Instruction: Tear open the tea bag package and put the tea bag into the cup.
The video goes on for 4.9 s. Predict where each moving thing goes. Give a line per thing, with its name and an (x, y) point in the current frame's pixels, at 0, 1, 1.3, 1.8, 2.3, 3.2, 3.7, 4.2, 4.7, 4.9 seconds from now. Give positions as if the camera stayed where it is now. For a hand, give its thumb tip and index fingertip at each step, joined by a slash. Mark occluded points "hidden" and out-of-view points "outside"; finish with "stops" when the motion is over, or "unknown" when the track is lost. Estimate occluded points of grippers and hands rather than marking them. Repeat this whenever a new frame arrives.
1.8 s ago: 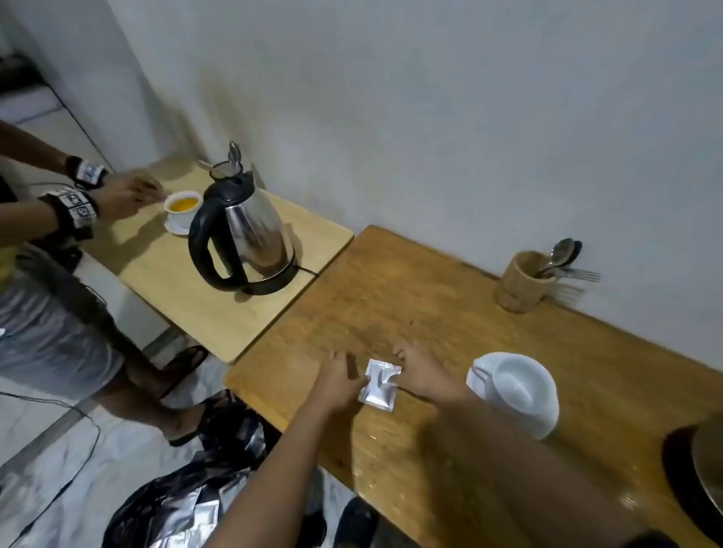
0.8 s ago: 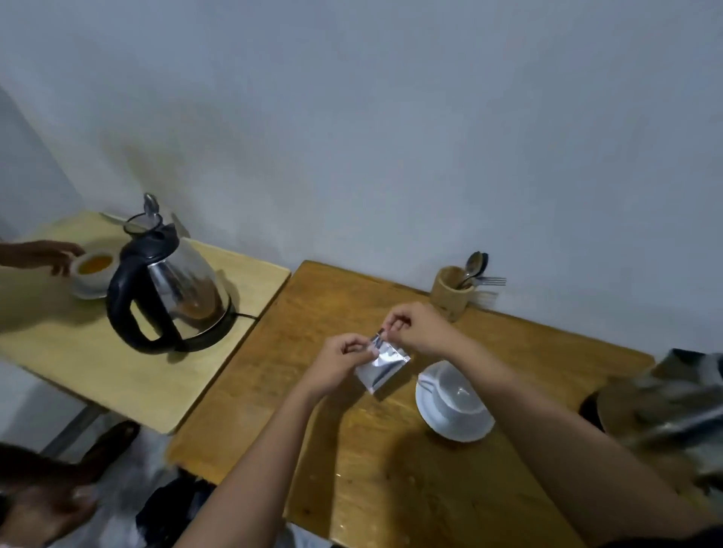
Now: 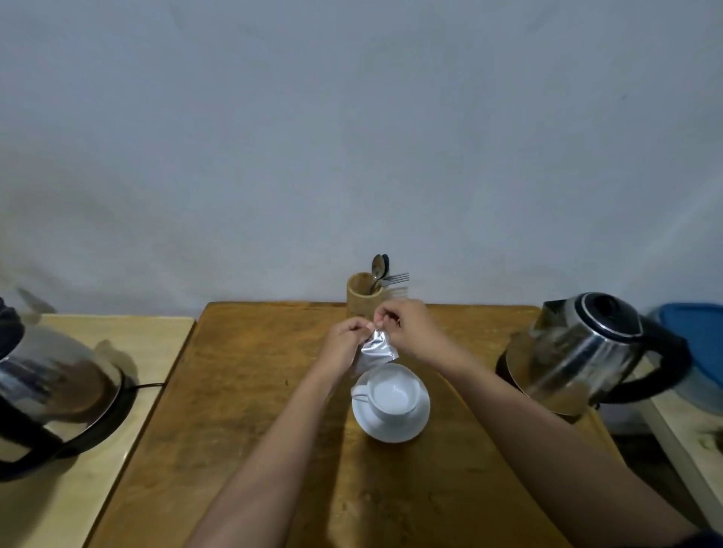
silver foil sachet: (375, 350) (341, 351) (309, 354) (234, 407) (230, 432) (414, 379) (417, 375) (401, 376) (396, 375) (394, 376)
narrow foil strip: hidden hidden (329, 352) (298, 472) (296, 493) stops
left hand: (372, 328)/(379, 334) (343, 325)/(349, 330) (306, 327)/(314, 331) (224, 381)/(231, 384) (218, 410)/(223, 407) (408, 360)/(415, 354) (401, 363)/(406, 365) (393, 378)/(394, 375) (390, 375)/(391, 371) (385, 377)/(384, 379)
right hand: (384, 321)/(376, 328) (359, 339)/(355, 343) (342, 359)/(342, 367) (307, 436)/(296, 454) (279, 435)/(278, 435) (427, 373)/(426, 377) (424, 379)/(426, 376) (411, 372)/(405, 369) (410, 361)/(404, 368) (408, 363)/(405, 373)

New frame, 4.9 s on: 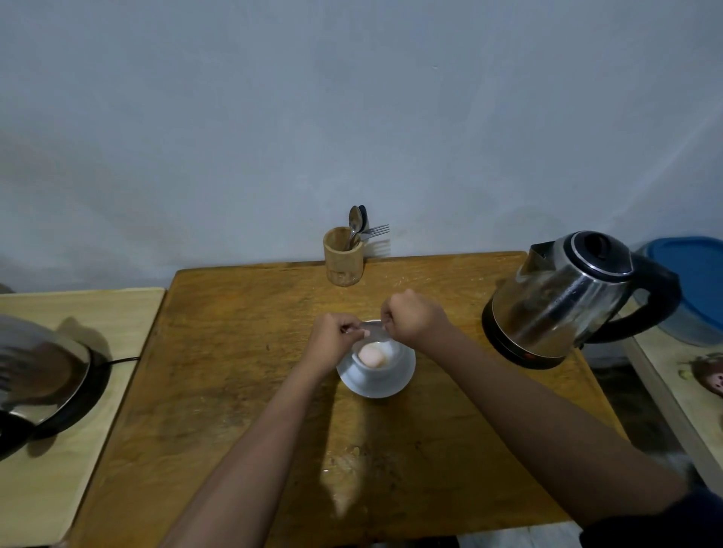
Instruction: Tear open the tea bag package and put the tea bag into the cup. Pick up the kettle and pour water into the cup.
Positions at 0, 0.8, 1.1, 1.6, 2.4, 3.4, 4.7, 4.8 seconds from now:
silver foil sachet: (375, 333) (381, 334) (378, 340) (371, 333) (278, 445) (265, 440) stops
steel electric kettle with black handle: (571, 298) (571, 298) (571, 298) (571, 298) (571, 298) (571, 298) (584, 279) (584, 263)
left hand: (367, 334)/(366, 336) (370, 326)/(374, 322) (368, 330)/(372, 326) (359, 330)/(363, 334) (258, 450)/(259, 446) (323, 349)/(326, 345) (341, 344)/(353, 348) (342, 344)/(353, 348)
right hand: (390, 319)/(387, 329) (394, 325)/(393, 331) (389, 333)/(391, 338) (385, 326)/(386, 332) (291, 433)/(287, 431) (465, 228)/(455, 222) (687, 285)/(665, 289) (692, 256)/(669, 270)

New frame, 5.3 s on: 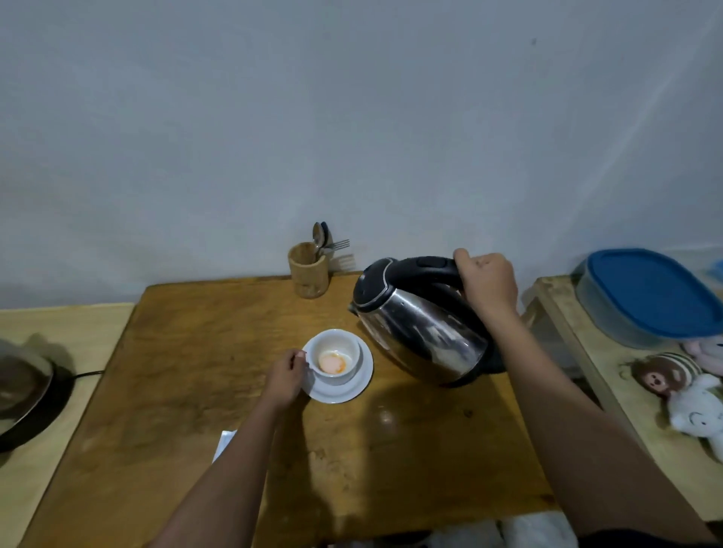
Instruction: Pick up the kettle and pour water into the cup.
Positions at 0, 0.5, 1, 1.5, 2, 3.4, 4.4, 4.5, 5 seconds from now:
steel electric kettle with black handle: (427, 322) (402, 328) (391, 320) (389, 317) (386, 312) (387, 305) (382, 302) stops
right hand: (459, 252)/(475, 280) (393, 256)/(418, 278) (372, 250)/(395, 270) (365, 248)/(387, 266) (353, 247)/(375, 261) (341, 243)/(362, 257) (330, 239)/(353, 255) stops

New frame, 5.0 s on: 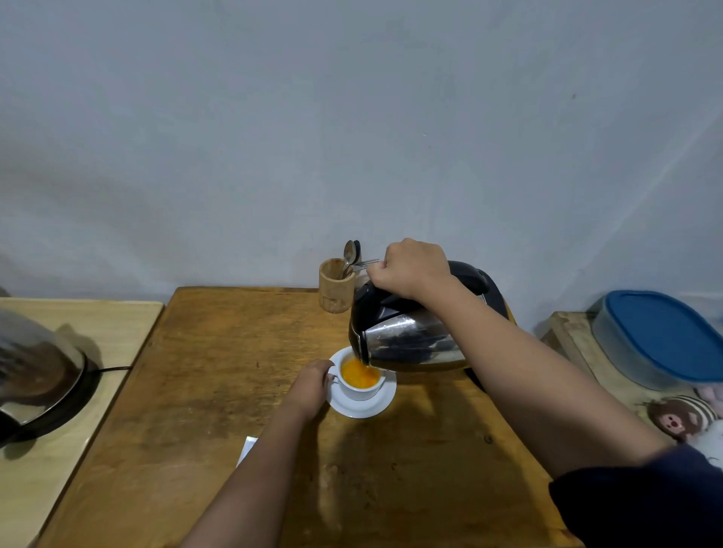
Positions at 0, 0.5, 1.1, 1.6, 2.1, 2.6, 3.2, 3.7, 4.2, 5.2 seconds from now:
steel electric kettle with black handle: (423, 322) (420, 319) (421, 309) (420, 311) (447, 354) (520, 324) (532, 333) (511, 325) (520, 330) (508, 328)
right hand: (379, 259)/(400, 274) (370, 261)/(390, 276) (360, 258)/(380, 271) (367, 253)/(389, 267) (495, 278)/(492, 304) (636, 325)/(626, 336) (640, 352)/(637, 363) (626, 335)/(624, 343) (636, 342)/(634, 353) (623, 320)/(615, 329)

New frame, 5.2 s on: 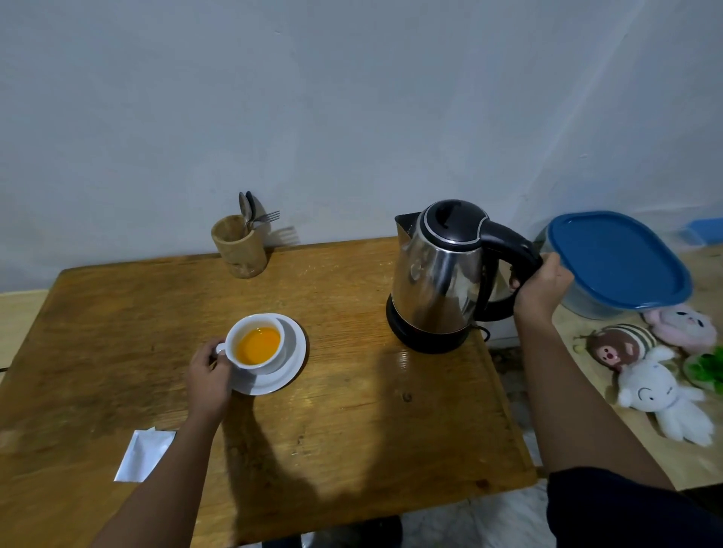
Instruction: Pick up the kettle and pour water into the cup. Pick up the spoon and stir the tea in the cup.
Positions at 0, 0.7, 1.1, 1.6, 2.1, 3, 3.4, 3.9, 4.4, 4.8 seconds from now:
steel electric kettle with black handle: (447, 270) (459, 280) (429, 278) (432, 278) (456, 278) stops
metal spoon: (246, 214) (246, 214) (246, 214) (246, 214) (246, 214) (246, 209) (241, 211) (226, 207) (209, 162) (234, 216)
right hand: (543, 254)/(529, 268) (563, 274)/(554, 282) (527, 270)/(514, 279) (522, 259)/(496, 275) (293, 218)/(286, 211) (240, 226)/(241, 232) (237, 220)/(237, 229) (219, 222)/(223, 224) (199, 163)/(207, 170) (234, 215)/(243, 228)

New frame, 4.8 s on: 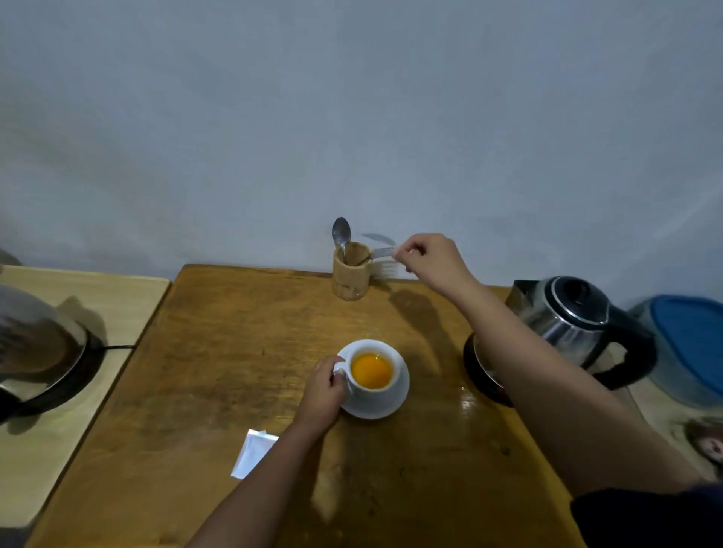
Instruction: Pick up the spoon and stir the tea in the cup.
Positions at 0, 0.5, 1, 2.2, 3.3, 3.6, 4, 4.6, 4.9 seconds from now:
metal spoon: (393, 251) (394, 361) (380, 365) (378, 353) (366, 356) (379, 365) (367, 355) (386, 349) (384, 365)
right hand: (397, 251)/(398, 262) (408, 364)/(412, 372) (389, 349)/(386, 350) (379, 336)/(378, 344) (360, 339)/(362, 349) (370, 348)/(370, 352) (367, 343)/(366, 351) (386, 336)/(381, 341) (390, 354)/(384, 358)

